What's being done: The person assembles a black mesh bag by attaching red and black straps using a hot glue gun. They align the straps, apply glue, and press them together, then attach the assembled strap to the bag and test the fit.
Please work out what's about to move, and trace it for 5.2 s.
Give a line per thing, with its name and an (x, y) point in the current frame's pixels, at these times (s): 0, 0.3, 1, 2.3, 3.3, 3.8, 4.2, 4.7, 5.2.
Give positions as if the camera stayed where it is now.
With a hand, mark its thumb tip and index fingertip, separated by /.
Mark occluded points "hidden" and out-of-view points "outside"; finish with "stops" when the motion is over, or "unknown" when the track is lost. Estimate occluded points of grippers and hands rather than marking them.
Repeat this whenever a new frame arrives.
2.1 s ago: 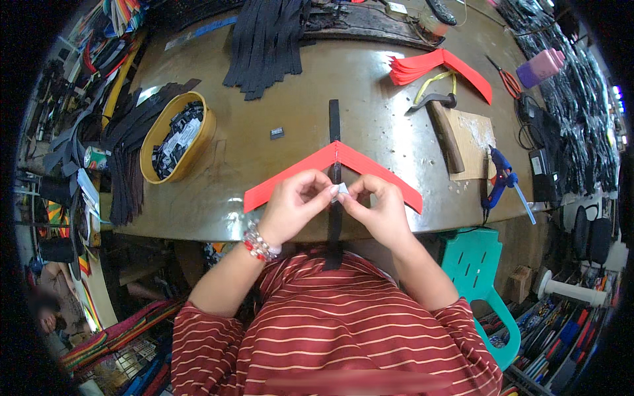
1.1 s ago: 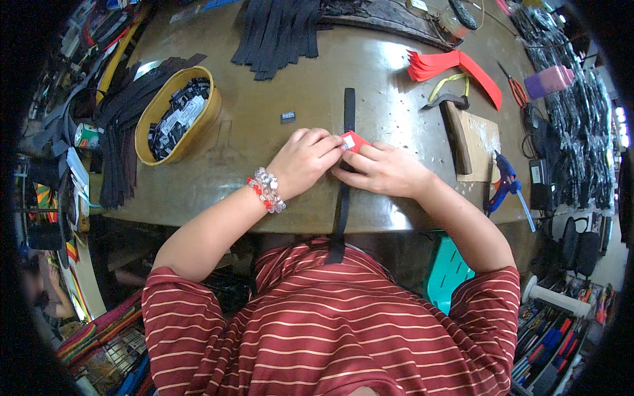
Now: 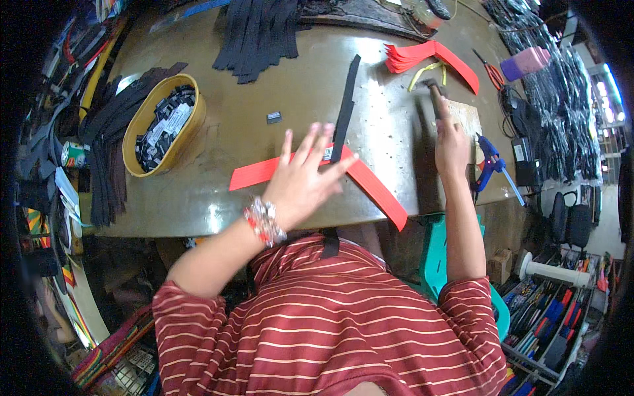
red V-shaped strap: (343, 154) (339, 157) (305, 207) (109, 89) (93, 144) stops
black webbing strip: (346, 111) (349, 108) (300, 163) (97, 96) hidden hidden hidden hidden hidden
wooden-handled hammer: (439, 107) (363, 159) (431, 123) (422, 121) (417, 116) (423, 128) stops
left hand: (340, 187)/(356, 156) (352, 221)/(353, 173) (334, 229)/(334, 220) (97, 107)/(102, 104) (267, 34)/(272, 36) (310, 76)/(310, 79) (302, 53)/(300, 33) (307, 130)/(313, 111) (310, 140)/(318, 119)
right hand: (443, 126)/(444, 99) (373, 194)/(371, 158) (430, 140)/(436, 117) (427, 141)/(432, 118) (415, 142)/(422, 119) (350, 220)/(342, 207) (334, 216)/(328, 205) (326, 218)/(326, 207) (325, 216)/(325, 205)

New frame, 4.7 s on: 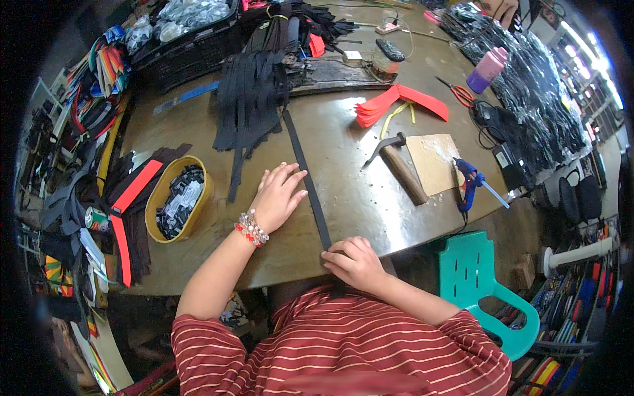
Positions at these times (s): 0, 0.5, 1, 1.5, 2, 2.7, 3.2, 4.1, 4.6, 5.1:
black webbing strip: (314, 198) (312, 196) (312, 199) (313, 208) (313, 211) (318, 197) stops
blue hot glue gun: (470, 178) (470, 178) (470, 178) (470, 178) (470, 178) (470, 177) (399, 166) (479, 166) (474, 182) (474, 182)
left hand: (301, 193)/(303, 176) (305, 202)/(309, 182) (304, 205)/(301, 176) (303, 205)/(302, 178) (322, 224)/(309, 181) (327, 225)/(313, 181) (327, 225)/(314, 180) (323, 228)/(305, 174) (283, 187)/(266, 150) (284, 188)/(278, 155)
right hand: (329, 266)/(327, 256) (328, 264)/(326, 255) (328, 271)/(326, 261) (328, 276)/(331, 270) (330, 278)/(333, 273) (478, 192)/(485, 201) (397, 184)/(404, 170) (470, 166)/(471, 168) (413, 116)/(416, 113) (409, 91)/(414, 84)

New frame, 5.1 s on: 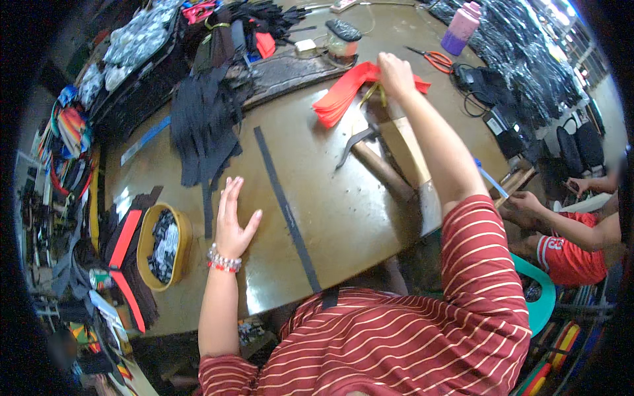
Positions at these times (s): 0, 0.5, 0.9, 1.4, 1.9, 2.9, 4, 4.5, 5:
blue hot glue gun: (465, 162) (465, 162) (465, 162) (465, 162) (465, 162) (465, 151) (307, 204) (471, 158) (464, 164)
red V-shaped strap: (372, 69) (287, 208) (291, 215) (294, 217) (285, 209) stops
small fabric label: (226, 212) (226, 212) (226, 212) (226, 212) (226, 212) (226, 212) (226, 212) (223, 199) (271, 211)
left hand: (257, 211)/(242, 180) (274, 211)/(270, 213) (276, 223)/(271, 224) (282, 229)/(286, 217) (273, 210)/(275, 205) (300, 233)/(287, 199) (329, 254)/(311, 217) (221, 200)/(218, 192) (266, 211)/(263, 211)
right hand: (376, 70)/(380, 61) (304, 207)/(308, 200) (305, 214)/(299, 204) (324, 218)/(316, 208) outside (452, 158)/(461, 151) (322, 208)/(325, 196) (461, 161)/(464, 161) (444, 201)/(452, 190)

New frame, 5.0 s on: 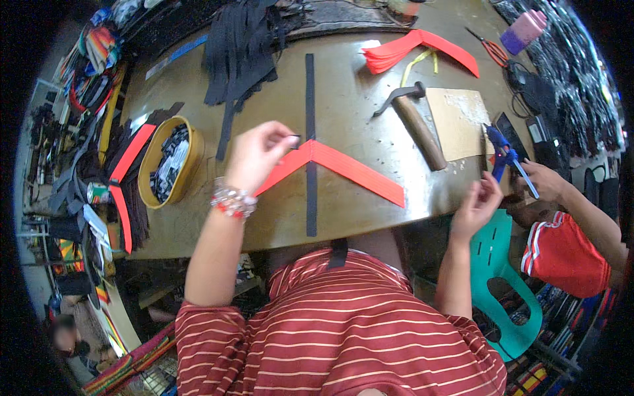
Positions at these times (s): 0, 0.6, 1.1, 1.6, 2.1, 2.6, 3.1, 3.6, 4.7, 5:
wooden-handled hammer: (418, 128) (418, 128) (418, 128) (418, 128) (418, 128) (418, 128) (418, 128) (418, 128) (424, 140) (421, 140)
black webbing strip: (310, 139) (310, 139) (311, 161) (309, 145) (313, 133) (313, 134) (306, 130) (337, 96) stops
red V-shaped strap: (311, 150) (314, 150) (315, 141) (311, 159) (319, 160) (318, 162) (316, 163) (309, 162) (327, 137) (327, 137)
small fabric label: (295, 142) (309, 153) (308, 143) (307, 162) (313, 161) (309, 162) (306, 163) (300, 165) (316, 134) (316, 134)
left hand: (290, 142)/(286, 142) (308, 155)/(296, 141) (318, 243)/(321, 222) (303, 169)/(307, 158) (303, 190)/(313, 173) (298, 188)/(310, 172) (296, 191)/(308, 174) (295, 202)/(305, 172) (328, 171)/(326, 138) unknown
right hand: (473, 183)/(484, 175) (358, 171)/(359, 158) (335, 201)/(317, 182) (321, 173)/(326, 168) (322, 144)/(333, 146) (319, 145)/(332, 143) (313, 149)/(325, 144) (358, 133)/(355, 121) (418, 155)/(415, 131) (417, 159)/(414, 135)

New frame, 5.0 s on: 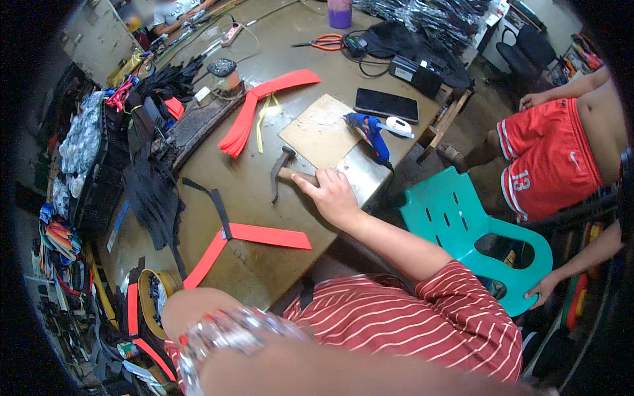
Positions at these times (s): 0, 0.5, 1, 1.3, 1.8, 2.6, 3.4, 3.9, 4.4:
black mesh bag: (411, 46) (411, 46) (411, 46) (411, 46) (411, 46) (437, 70) (502, 98) (353, 164) (267, 234)
left hand: outside/(440, 384) outside/(490, 394) (294, 374)/(428, 335) (229, 229)/(228, 239) unknown
right hand: (313, 191)/(296, 177) (303, 198)/(292, 186) (384, 35)/(381, 29) (383, 31)/(374, 16) (547, 384)/outside (463, 91)/(471, 89) (531, 88)/(536, 95) (430, 258)/(434, 244) (276, 276)/(265, 239)

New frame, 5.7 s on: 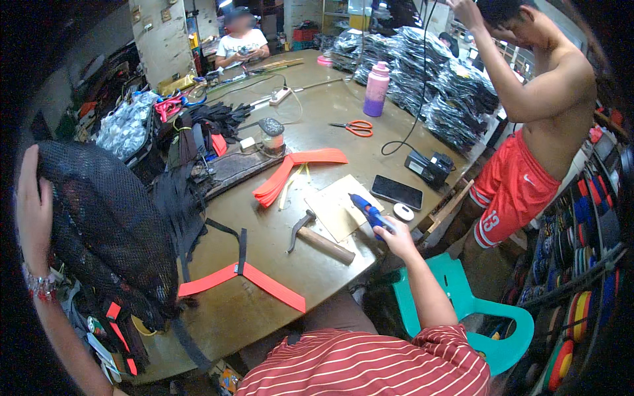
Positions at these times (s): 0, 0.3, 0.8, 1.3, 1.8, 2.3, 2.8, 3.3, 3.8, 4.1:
black mesh bag: (111, 228) (148, 234) (208, 250) (210, 223) (177, 194) (326, 72) (362, 151) (358, 162) (357, 172) (358, 175)
left hand: (41, 175)/(38, 146) (74, 175)/(72, 146) (174, 194)/(179, 184) (136, 208)/(149, 194) (108, 175)/(101, 168) (274, 53)/(276, 45) (332, 130)/(341, 114) (334, 147)/(344, 131) stops
right hand: (373, 230)/(377, 222) (382, 234)/(387, 228) (233, 264)/(216, 244) (265, 243)/(264, 216) (231, 206)/(210, 179) (399, 75)/(391, 67) (415, 165)/(414, 151) (405, 166)/(403, 151) (450, 182)/(455, 155) (444, 181)/(456, 150)

